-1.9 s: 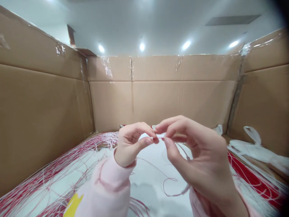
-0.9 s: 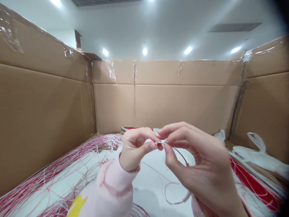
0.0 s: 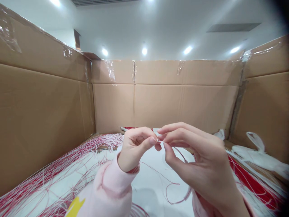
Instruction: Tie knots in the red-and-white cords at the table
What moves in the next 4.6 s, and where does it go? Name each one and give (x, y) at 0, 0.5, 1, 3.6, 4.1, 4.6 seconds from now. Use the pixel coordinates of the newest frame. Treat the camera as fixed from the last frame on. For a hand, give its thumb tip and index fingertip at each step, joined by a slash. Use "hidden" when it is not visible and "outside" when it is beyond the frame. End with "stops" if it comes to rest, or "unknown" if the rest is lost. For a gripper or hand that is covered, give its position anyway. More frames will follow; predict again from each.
red-and-white cord with beads: (179, 152) (179, 152) (179, 151) (185, 162) (189, 159) (188, 156)
right hand: (169, 146)/(165, 150) (170, 144)/(165, 151) (169, 145)/(164, 148) (167, 162)/(165, 172) (168, 157)/(166, 166) (170, 150)/(165, 159)

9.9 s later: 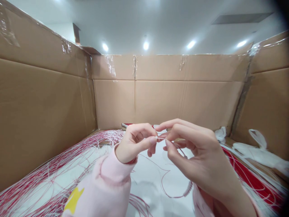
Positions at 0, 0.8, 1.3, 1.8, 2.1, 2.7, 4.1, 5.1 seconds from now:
red-and-white cord with beads: (181, 150) (181, 150) (180, 150) (180, 151) (182, 151) (180, 150) (175, 163) (181, 168)
left hand: (156, 140)/(157, 143) (157, 140)/(157, 143) (157, 140)/(157, 143) (156, 139)/(158, 137) (153, 136)/(154, 135) (152, 134)/(154, 134) (156, 138)/(158, 137) (157, 139)/(161, 136)
right hand: (171, 145)/(167, 152) (171, 145)/(166, 151) (170, 145)/(168, 152) (169, 146)/(167, 154) (167, 142)/(162, 146) (166, 142)/(163, 148) (169, 142)/(166, 147) (167, 140)/(162, 144)

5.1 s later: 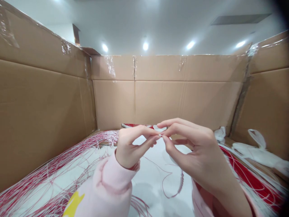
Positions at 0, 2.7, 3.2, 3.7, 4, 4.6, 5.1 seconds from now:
red-and-white cord with beads: (181, 168) (169, 150) (167, 146) (183, 136) (181, 140) (179, 140) (176, 142)
right hand: (167, 140)/(162, 144) (157, 149)/(156, 157) (156, 149)/(153, 156) (167, 137)/(167, 141) (167, 134)/(165, 139) (167, 134)/(164, 137) (165, 134)/(161, 138)

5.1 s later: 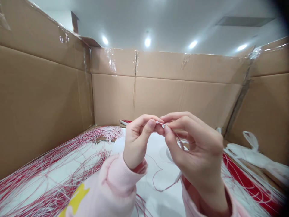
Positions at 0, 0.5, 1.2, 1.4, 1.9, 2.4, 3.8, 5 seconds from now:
red-and-white cord with beads: (180, 140) (181, 140) (180, 142) (180, 142) (180, 142) (184, 142) (184, 168) (185, 167)
small white bead: (157, 122) (157, 122) (158, 123) (158, 123) (160, 123) (162, 124) (162, 127) (161, 126)
left hand: (155, 120)/(162, 123) (155, 121)/(164, 124) (156, 119)/(163, 126) (156, 119)/(161, 128) (156, 119)/(161, 128) (161, 127)/(165, 126) (162, 128)/(163, 128) (161, 130)/(163, 127)
right hand: (168, 132)/(164, 136) (169, 131)/(166, 135) (169, 132)/(163, 135) (169, 133)/(163, 137) (167, 133)/(164, 135) (168, 133)/(167, 135) (169, 133)/(170, 140) (169, 133)/(171, 139)

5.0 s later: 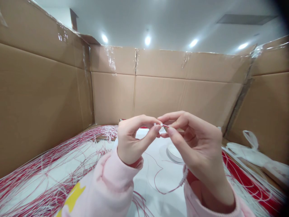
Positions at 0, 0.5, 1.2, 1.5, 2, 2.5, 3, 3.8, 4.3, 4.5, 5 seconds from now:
red-and-white cord with beads: (185, 166) (186, 168) (187, 169) (187, 169) (184, 169) (176, 164) (177, 164) (188, 139) stops
right hand: (168, 131)/(170, 138) (170, 131)/(170, 138) (169, 133)/(169, 139) (169, 134)/(171, 140) (166, 134)/(166, 137) (166, 133)/(167, 134) (163, 132)/(162, 134) (168, 130)/(166, 135) (168, 131)/(167, 138) (168, 131)/(168, 140) (168, 133)/(168, 141)

